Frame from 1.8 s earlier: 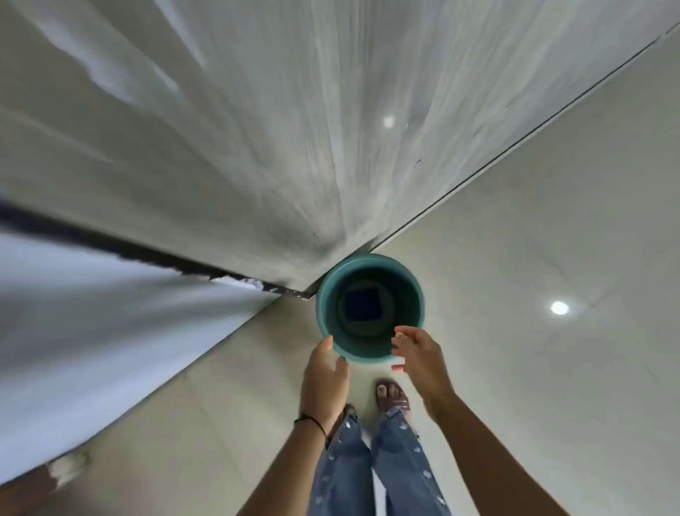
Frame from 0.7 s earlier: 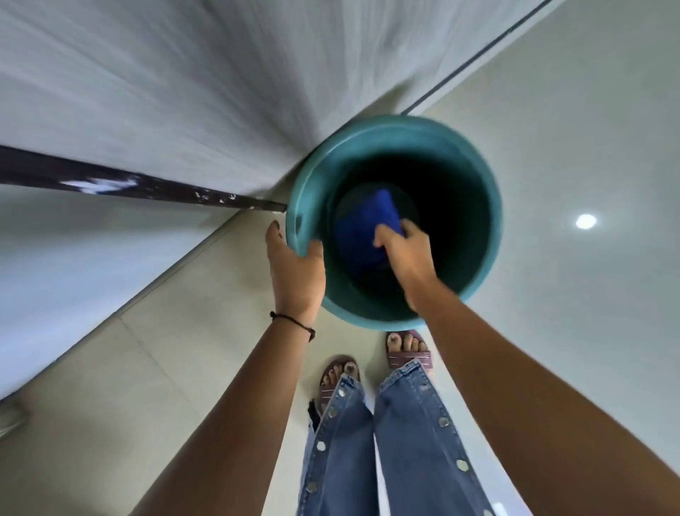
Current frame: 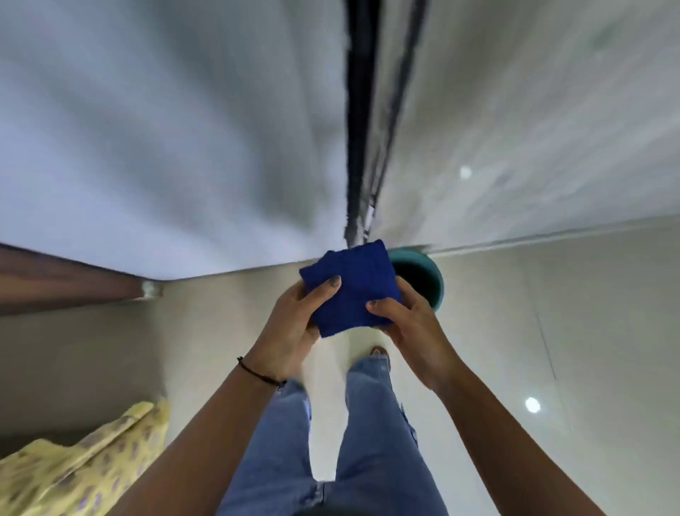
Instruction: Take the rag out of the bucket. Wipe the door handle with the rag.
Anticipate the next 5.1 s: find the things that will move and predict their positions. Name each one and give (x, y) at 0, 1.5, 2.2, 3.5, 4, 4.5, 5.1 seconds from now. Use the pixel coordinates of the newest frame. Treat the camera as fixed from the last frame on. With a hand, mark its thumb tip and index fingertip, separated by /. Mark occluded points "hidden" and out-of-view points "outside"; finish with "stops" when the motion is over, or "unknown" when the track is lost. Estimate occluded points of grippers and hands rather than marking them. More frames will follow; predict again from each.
blue cloth rag: (352, 287) outside outside outside outside outside outside
left hand: (342, 283)/(346, 269) outside outside outside outside outside outside
right hand: (367, 309)/(362, 287) outside outside outside outside outside outside

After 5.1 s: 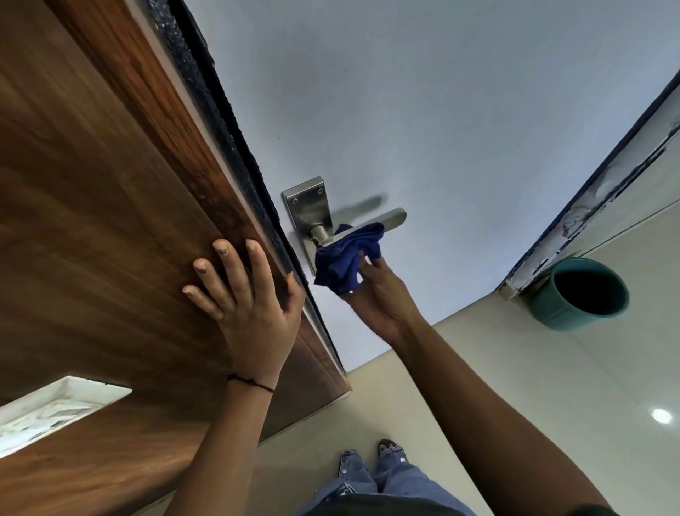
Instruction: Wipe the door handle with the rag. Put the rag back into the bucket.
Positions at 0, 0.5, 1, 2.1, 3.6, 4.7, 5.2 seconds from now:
blue cloth rag: (344, 257) (341, 257) (323, 268) (367, 264) (425, 234) outside outside
left hand: (284, 267)/(243, 240) (285, 269)/(243, 240) (285, 268)/(246, 241) (283, 269)/(244, 240) (297, 266)/(277, 230) outside outside
right hand: (350, 254)/(344, 236) (343, 257)/(336, 239) (329, 276)/(329, 250) (383, 267)/(384, 246) (431, 240)/(433, 213) outside outside

